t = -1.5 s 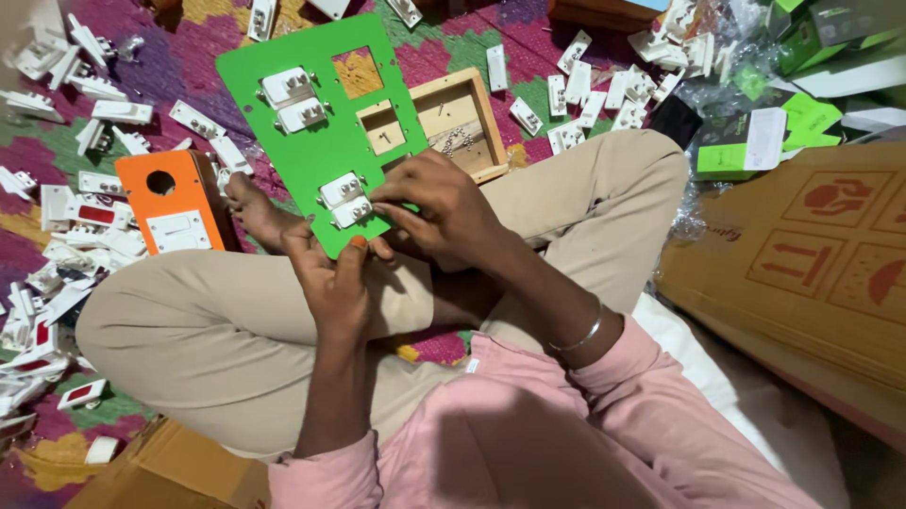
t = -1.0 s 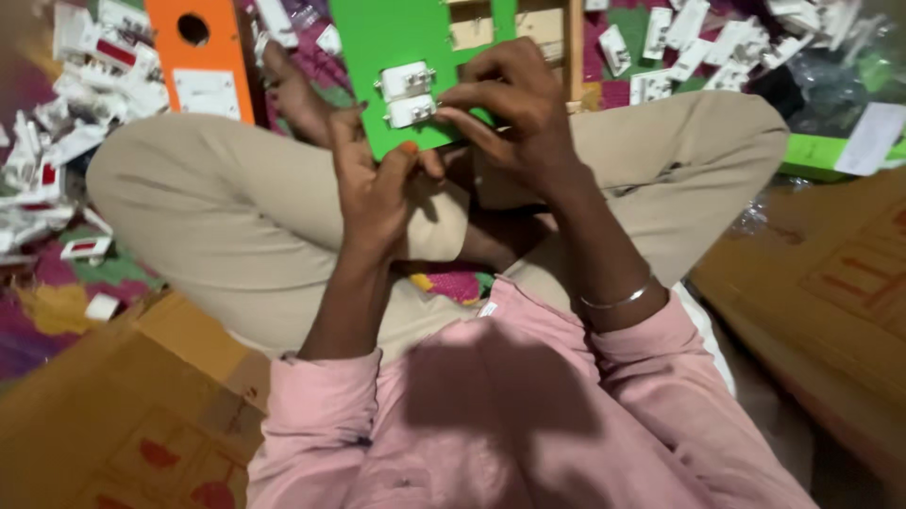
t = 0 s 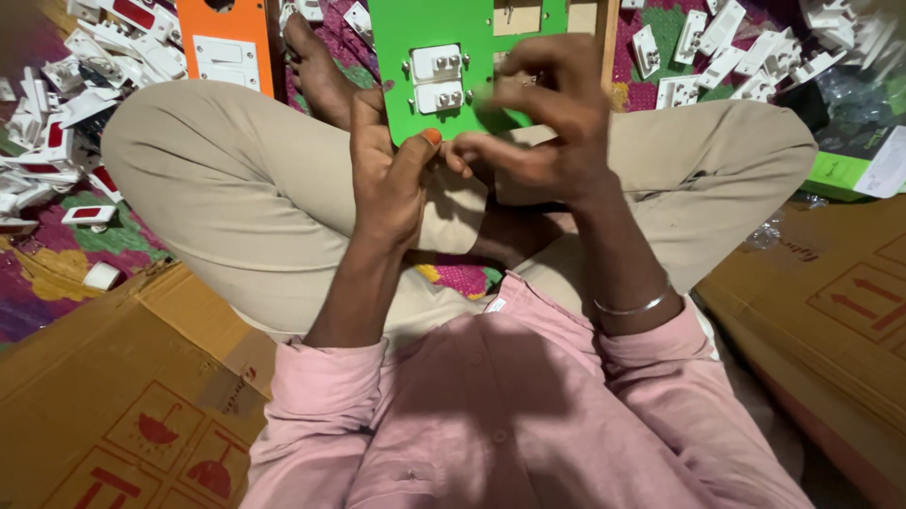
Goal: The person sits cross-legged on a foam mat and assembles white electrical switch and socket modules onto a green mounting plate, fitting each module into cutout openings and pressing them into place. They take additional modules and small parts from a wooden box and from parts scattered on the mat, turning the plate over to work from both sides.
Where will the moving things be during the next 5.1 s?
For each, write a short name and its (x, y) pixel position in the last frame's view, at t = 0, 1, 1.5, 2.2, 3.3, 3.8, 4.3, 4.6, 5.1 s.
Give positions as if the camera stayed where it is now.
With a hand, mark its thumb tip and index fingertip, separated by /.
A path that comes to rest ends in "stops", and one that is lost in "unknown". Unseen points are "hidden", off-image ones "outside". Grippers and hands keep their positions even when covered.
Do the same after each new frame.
green mounting plate: (467, 59) (394, 53) (417, 55) (493, 52) (477, 76) (471, 82) (467, 84) stops
left hand: (432, 130)/(408, 89) (385, 118)/(337, 63) (403, 118)/(351, 56) (440, 129)/(420, 94) (455, 139)/(435, 106) stops

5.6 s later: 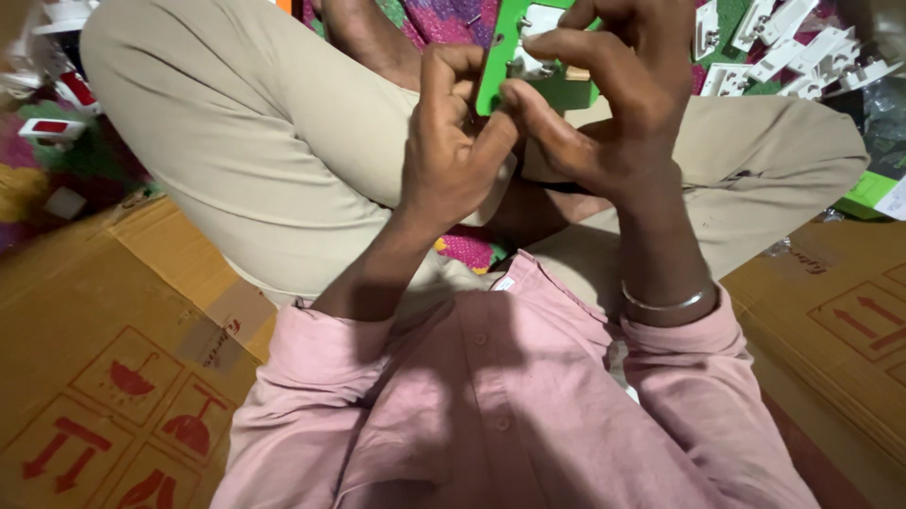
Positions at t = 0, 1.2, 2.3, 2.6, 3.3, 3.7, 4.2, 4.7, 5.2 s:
green mounting plate: (524, 45) (536, 40) outside outside outside outside (626, 19) outside (523, 78)
left hand: (505, 108)/(488, 62) (514, 106)/(495, 68) (489, 105)/(472, 61) (494, 99)/(472, 61) (485, 84)/(451, 46) (473, 95)/(436, 55) (476, 87)/(503, 46) outside outside
right hand: (518, 75)/(543, 45) (530, 62)/(572, 14) (511, 62)/(532, 27) (508, 63)/(533, 15) (572, 73)/(584, 37) (519, 91)/(540, 52) (781, 21)/(743, 7) (706, 13)/outside (614, 110)/(610, 79)

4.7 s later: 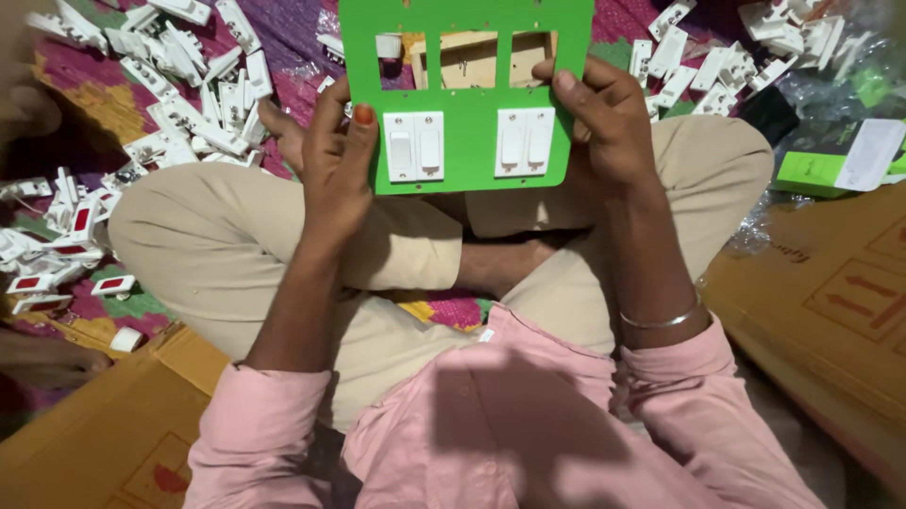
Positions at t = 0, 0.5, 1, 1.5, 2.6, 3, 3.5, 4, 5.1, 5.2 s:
green mounting plate: (464, 88) (435, 164) (387, 68) (354, 73) (426, 115) (441, 116) (442, 127) (351, 114) (385, 110) (393, 110)
white rocker switch module: (596, 80) (596, 80) (596, 80) (602, 90) (598, 133) (525, 155) (462, 163) (386, 124) (400, 126) (409, 129)
left hand: (366, 111)/(373, 80) (340, 33)/(353, 25) (329, 119)/(338, 100) (326, 128)/(317, 103) (382, 163)/(373, 132) (415, 178)/(399, 151) (429, 185)/(403, 146) (352, 151)/(324, 125) (367, 154)/(340, 125) (375, 155)/(350, 126)
right hand: (562, 79)/(543, 74) (517, 169)/(507, 146) (482, 155)/(488, 97) (572, 64)/(592, 52) (598, 152)/(616, 108) (528, 169)/(547, 144) (472, 168)/(482, 154) (538, 105)/(545, 93) (542, 37)/(553, 20) (563, 41)/(567, 34)

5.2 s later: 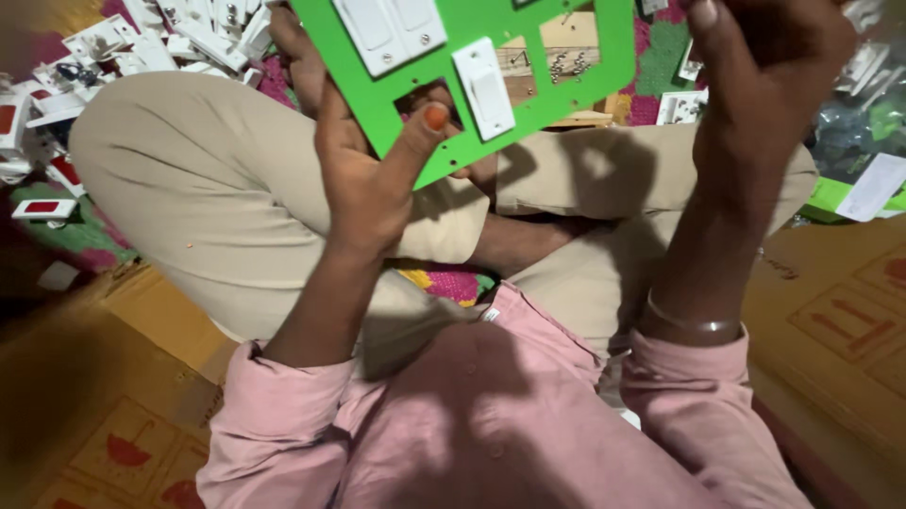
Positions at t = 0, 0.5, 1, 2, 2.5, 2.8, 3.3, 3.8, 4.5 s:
green mounting plate: (467, 59) (480, 74) (502, 77) (513, 87) (345, 48) (367, 49) (440, 65) (452, 66) (441, 54)
white rocker switch module: (483, 88) (511, 112) (521, 125) (522, 139) (390, 38) (410, 45) (452, 67) (469, 74) (465, 61)
small metal screw: hidden (510, 83) (536, 91) hidden hidden hidden (434, 26) (458, 35) (456, 23)
left hand: (438, 112)/(406, 68) (466, 131)/(441, 86) (475, 143)/(454, 97) (485, 153)/(462, 106) (342, 88)/(293, 43) (345, 93)/(309, 49) (374, 108)/(367, 62) (400, 113)/(373, 68) (402, 115)/(370, 49)
right hand: (674, 19)/(681, 12) (539, 97)/(525, 80) (559, 109)/(556, 93) (516, 103)/(527, 98) unknown

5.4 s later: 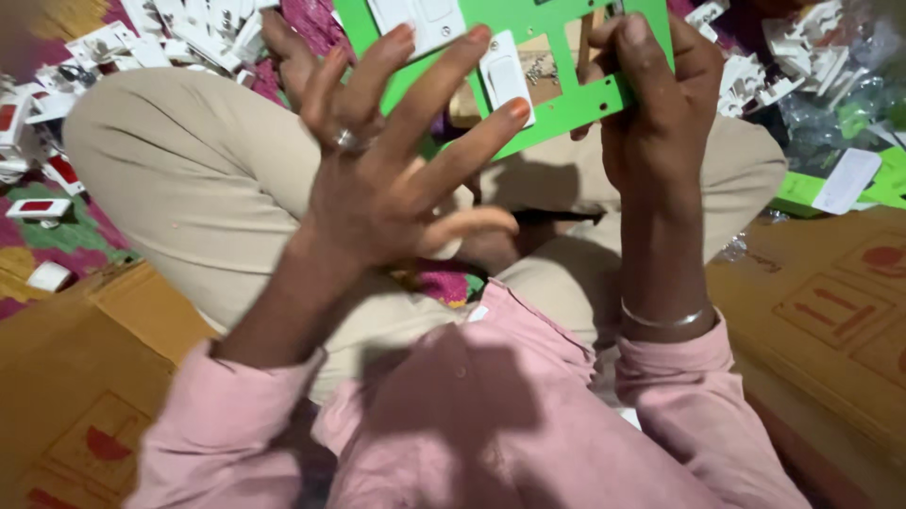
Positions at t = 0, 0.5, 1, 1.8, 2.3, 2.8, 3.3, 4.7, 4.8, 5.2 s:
green mounting plate: (510, 57) (527, 45) (406, 53) (421, 61) (417, 63) (439, 64) (438, 67) (444, 78) (452, 83) (369, 67)
white rocker switch module: (505, 76) (515, 61) (367, 8) (383, 19) (381, 18) (413, 30) (423, 35) (424, 41) (412, 39) (324, 18)
small metal screw: hidden hidden (408, 15) (421, 29) (419, 28) (450, 44) hidden hidden (449, 50) (428, 41)
small metal screw: hidden hidden hidden (348, 16) (344, 14) (382, 29) (393, 34) (392, 37) (378, 34) (355, 28)
left hand: (487, 187)/(490, 109) (486, 129)/(509, 72) (333, 61)/(334, 24) (334, 75)/(338, 31) (331, 73)/(324, 24) (365, 80)/(373, 32) (375, 88)/(379, 37) (369, 94)/(375, 52) (358, 91)/(358, 50) (289, 71)/(275, 26)
right hand: (640, 30)/(599, 51) outside/(616, 5) (567, 49)/(569, 41) (539, 56)/(541, 53) (548, 60)/(558, 48) (475, 64)/(485, 46) (461, 55)/(469, 4) (497, 54)/(506, 47) (584, 30)/(593, 37) (552, 77)/(557, 69)

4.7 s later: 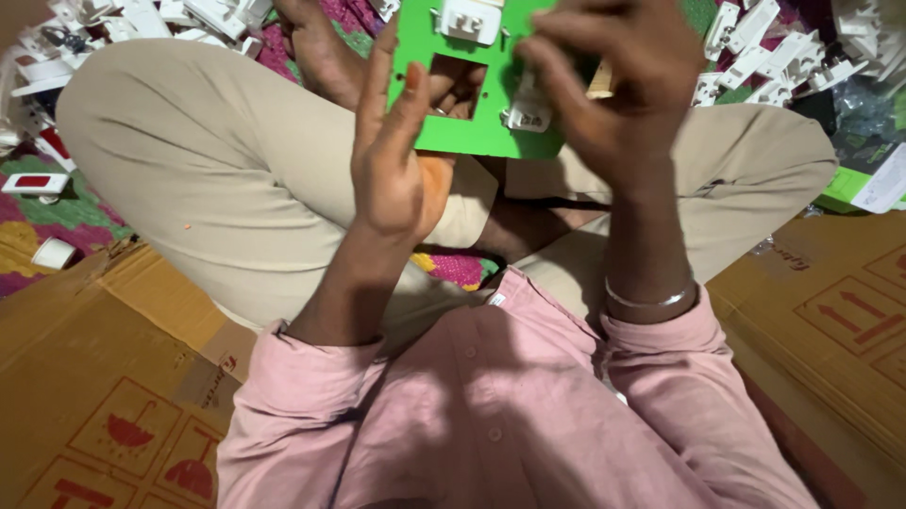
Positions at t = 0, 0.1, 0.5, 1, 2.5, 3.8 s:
green mounting plate: (488, 64) (495, 67) (404, 48) (434, 51) (479, 60) (481, 68)
white rocker switch module: (469, 20) (452, 15) outside outside (466, 18) (469, 26)
small metal screw: hidden (494, 29) (471, 18) (440, 4) hidden (507, 40)
small metal screw: (433, 14) (415, 7) (390, 1) outside (434, 14) (436, 20)
left hand: (405, 83)/(410, 28) (392, 77)/(390, 24) (318, 56)/outside (345, 75)/(330, 14) (415, 78)/(415, 17) (412, 78)/(419, 24)
right hand: (555, 42)/(567, 36) (658, 18)/(667, 26) (597, 54)/(603, 45) (594, 57)/(593, 50) (516, 48)/(515, 24) (484, 82)/(524, 32)

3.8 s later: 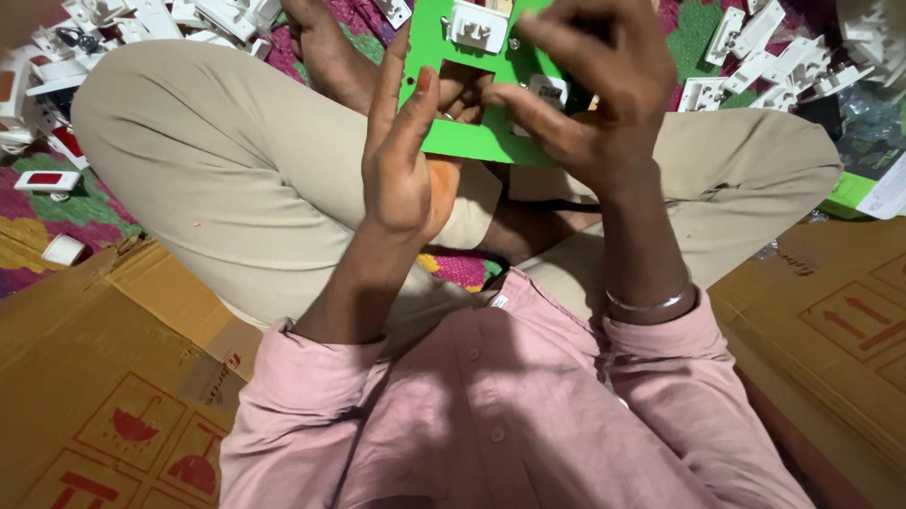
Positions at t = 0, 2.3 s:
green mounting plate: (488, 71) (435, 51)
white rocker switch module: (477, 28) (407, 11)
small metal screw: (514, 42) (446, 23)
small metal screw: (444, 23) (372, 7)
left hand: (420, 79)/(427, 26) (363, 69)/(352, 15)
right hand: (491, 84)/(532, 35) (615, 36)/(624, 27)

